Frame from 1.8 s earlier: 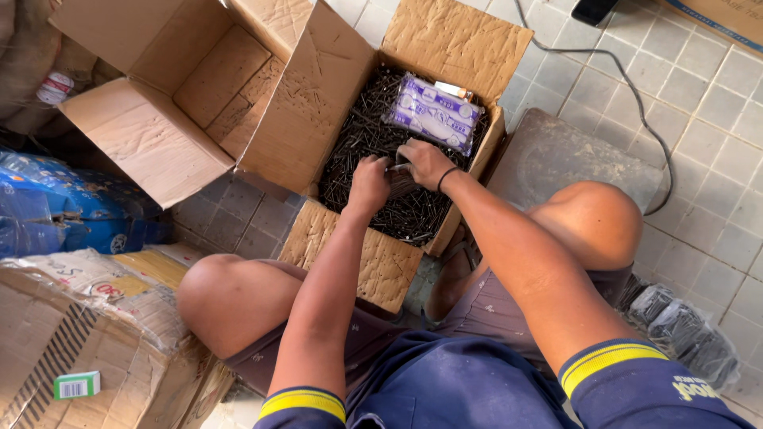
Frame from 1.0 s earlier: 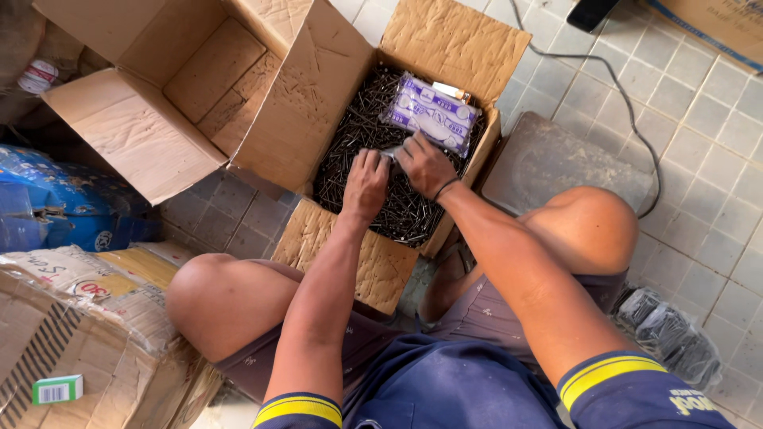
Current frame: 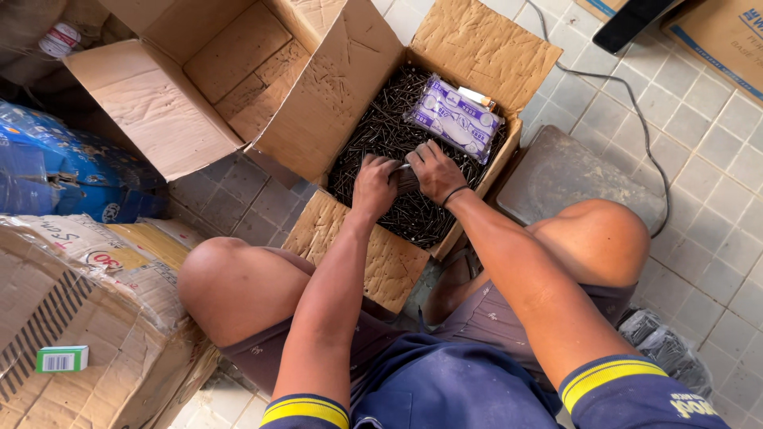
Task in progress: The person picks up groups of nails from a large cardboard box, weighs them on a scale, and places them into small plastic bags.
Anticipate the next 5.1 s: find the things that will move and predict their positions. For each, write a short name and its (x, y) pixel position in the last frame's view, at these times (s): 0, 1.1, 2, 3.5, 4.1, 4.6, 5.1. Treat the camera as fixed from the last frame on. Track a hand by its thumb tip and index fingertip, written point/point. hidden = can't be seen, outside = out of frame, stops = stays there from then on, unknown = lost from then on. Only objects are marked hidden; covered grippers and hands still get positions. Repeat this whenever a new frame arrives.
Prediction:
metal stapler with orange tip: (476, 98) (483, 105) (437, 132) (415, 158) stops
right hand: (416, 162)/(410, 155) (483, 118)/(497, 106) (446, 133)/(447, 133) (413, 168)/(410, 156) (414, 166)/(413, 154) (409, 168)/(409, 157) (408, 169)/(411, 158)

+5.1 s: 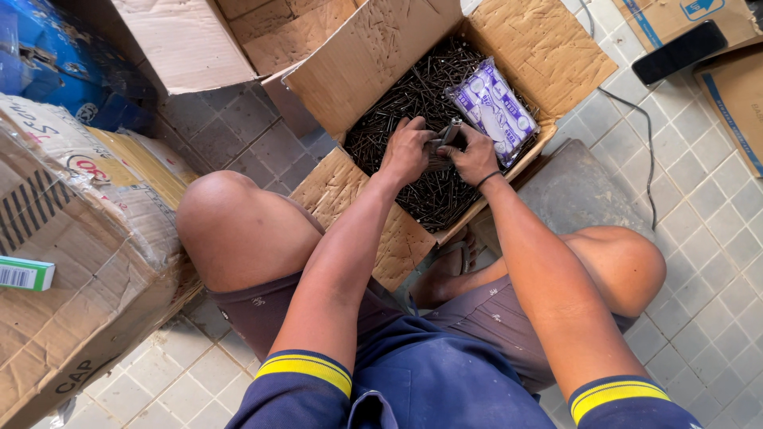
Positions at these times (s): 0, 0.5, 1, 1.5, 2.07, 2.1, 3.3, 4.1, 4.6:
small plastic bag filled with nails: (438, 156) (437, 156) (441, 153) (435, 159) (429, 159) (429, 159) (430, 157) (423, 161) (418, 159)
metal stapler with orange tip: (447, 135) (449, 129) (465, 121) (444, 135) (437, 137) (437, 137) (461, 112) (427, 133) (426, 139)
left hand: (431, 145)/(438, 141) (430, 144)/(433, 139) (432, 142)/(433, 134) (425, 149)/(421, 141) (424, 147)/(421, 140) (423, 147)/(421, 140) (414, 146)/(413, 140) (406, 152)/(406, 145) (408, 150)/(407, 140)
right hand: (437, 147)/(443, 137) (437, 142)/(442, 129) (446, 132)/(455, 114) (433, 144)/(440, 127) (427, 148)/(431, 129) (426, 148)/(430, 130) (446, 117)/(448, 106) (419, 140)/(422, 136) (414, 151)/(421, 139)

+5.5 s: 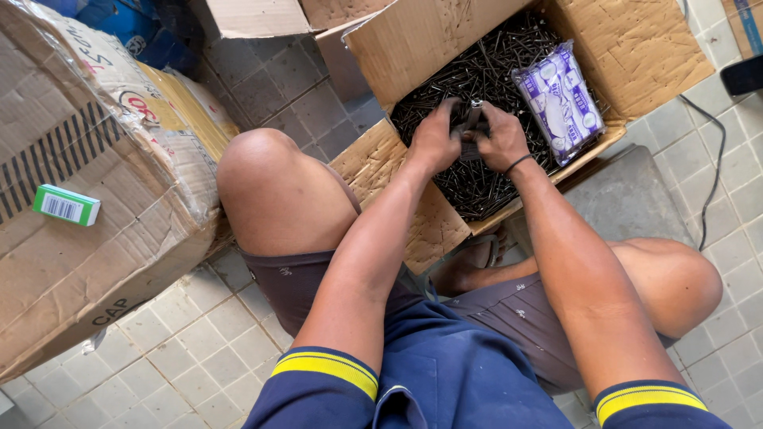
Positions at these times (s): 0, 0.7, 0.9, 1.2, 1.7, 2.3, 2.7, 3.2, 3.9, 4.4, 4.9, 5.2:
small plastic bag filled with nails: (467, 145) (469, 141) (481, 142) (485, 139) (485, 138) (526, 124) (521, 137) (482, 140) (517, 171) (502, 164) (477, 200) (581, 195)
metal stapler with orange tip: (472, 118) (473, 116) (523, 88) (603, 74) (559, 89) (563, 97) stops
left hand: (457, 128)/(458, 104) (471, 142)/(465, 99) (476, 165)/(471, 106) (477, 165)/(478, 117) (472, 165)/(482, 120) (544, 97)/(514, 91) (469, 63)/(477, 82) (437, 109)/(467, 80) (518, 129)/(530, 109) (501, 118)/(485, 118) (516, 175)/(514, 145) (608, 98)/(655, 74)
right hand: (463, 133)/(473, 123) (463, 132)/(468, 120) (501, 97)/(508, 84) (584, 84)/(594, 90) (556, 95)/(578, 86) (590, 97)/(528, 87) (517, 129)/(528, 101) (576, 166)/(538, 129) (577, 139)/(527, 138) (545, 127)/(509, 137) (467, 209)/(461, 186) (565, 222)/(562, 164)

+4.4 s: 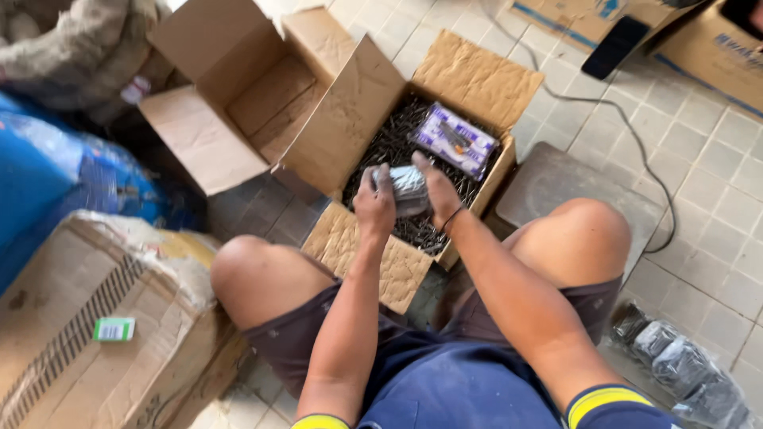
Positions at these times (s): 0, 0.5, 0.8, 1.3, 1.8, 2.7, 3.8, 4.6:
small plastic bag filled with nails: (405, 191) (383, 216) (404, 176) (596, 212) (639, 304) (719, 386) hidden hidden
purple and white pack of plastic bags: (457, 141) (457, 141) (457, 141) (457, 141) (457, 141) (457, 141) (457, 141) (444, 131)
left hand: (382, 162)/(384, 168) (393, 188)/(386, 172) (340, 123)/(374, 105) (583, 165)/(599, 146) (637, 272)/(639, 279) (661, 323)/(655, 316) (404, 143)/(412, 143) (393, 149)/(395, 149)
right hand: (413, 156)/(402, 172) (378, 224)/(375, 214) (393, 193)/(389, 166) (585, 202)/(577, 185) (622, 293)/(631, 287) (711, 371)/(731, 398) (460, 124)/(467, 109) (451, 153)/(453, 143)

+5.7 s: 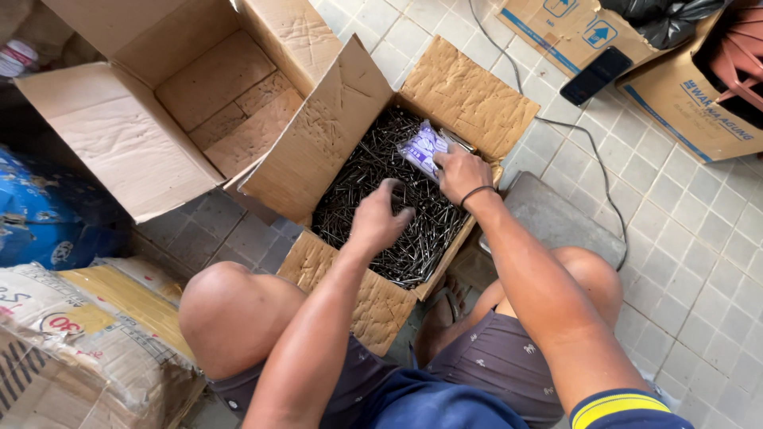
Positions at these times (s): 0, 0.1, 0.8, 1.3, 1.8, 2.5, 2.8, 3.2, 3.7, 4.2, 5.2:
purple and white pack of plastic bags: (430, 153) (429, 153) (425, 164) (428, 161) (430, 162) (431, 163) (422, 159) (458, 175) stops
empty clear plastic bag: hidden hidden hidden hidden (443, 178) (520, 158) (483, 186) (455, 198) (437, 210) (415, 194) (407, 184)
left hand: (412, 213)/(399, 188) (426, 218)/(409, 178) (449, 197)/(423, 156) (451, 196)/(425, 156) (459, 198)/(435, 156) (452, 200)/(419, 148) (410, 182)/(413, 176) (373, 194)/(397, 191) (423, 190)/(411, 195) (402, 175)/(396, 184) (378, 175)/(388, 184)
right hand: (439, 172)/(434, 164) (435, 173)/(430, 168) (438, 189)/(437, 178) (435, 185)/(437, 175) (440, 183)/(440, 179) (614, 159)/(607, 159) (569, 120)/(565, 125) (511, 112)/(510, 122) (416, 182)/(418, 145) (403, 175)/(416, 152) (429, 164)/(419, 157)

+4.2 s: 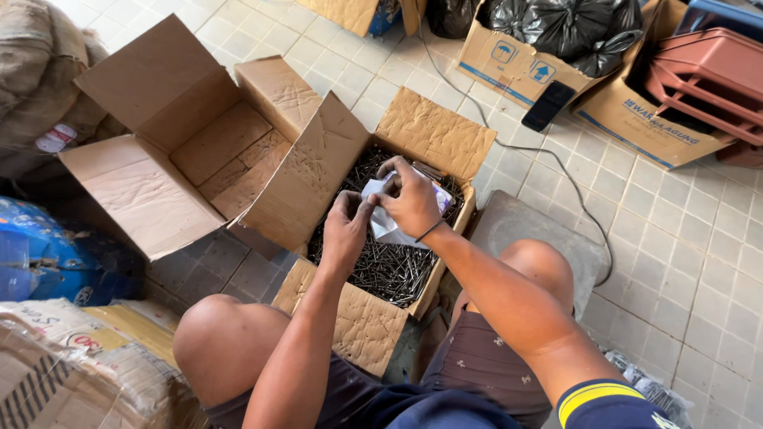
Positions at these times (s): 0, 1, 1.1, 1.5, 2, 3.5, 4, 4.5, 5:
empty clear plastic bag: (384, 209) (376, 201) (382, 191) (364, 193) (365, 178) (388, 213) (377, 207) (357, 217) (358, 222)
left hand: (370, 192)/(368, 202) (350, 194)/(359, 201) (368, 200)/(374, 209) (340, 194)/(342, 194) (376, 207)/(358, 199) (387, 226)/(388, 210) (374, 205)/(368, 205) (348, 200)/(339, 209) (346, 220)/(344, 215)
right hand: (373, 194)/(380, 173) (394, 183)/(385, 179) (396, 179)/(384, 173) (368, 197)/(370, 183) (379, 186)/(378, 188) (384, 197)/(392, 191) (392, 200)/(394, 199) (357, 228)/(369, 219) (357, 217)/(358, 197)

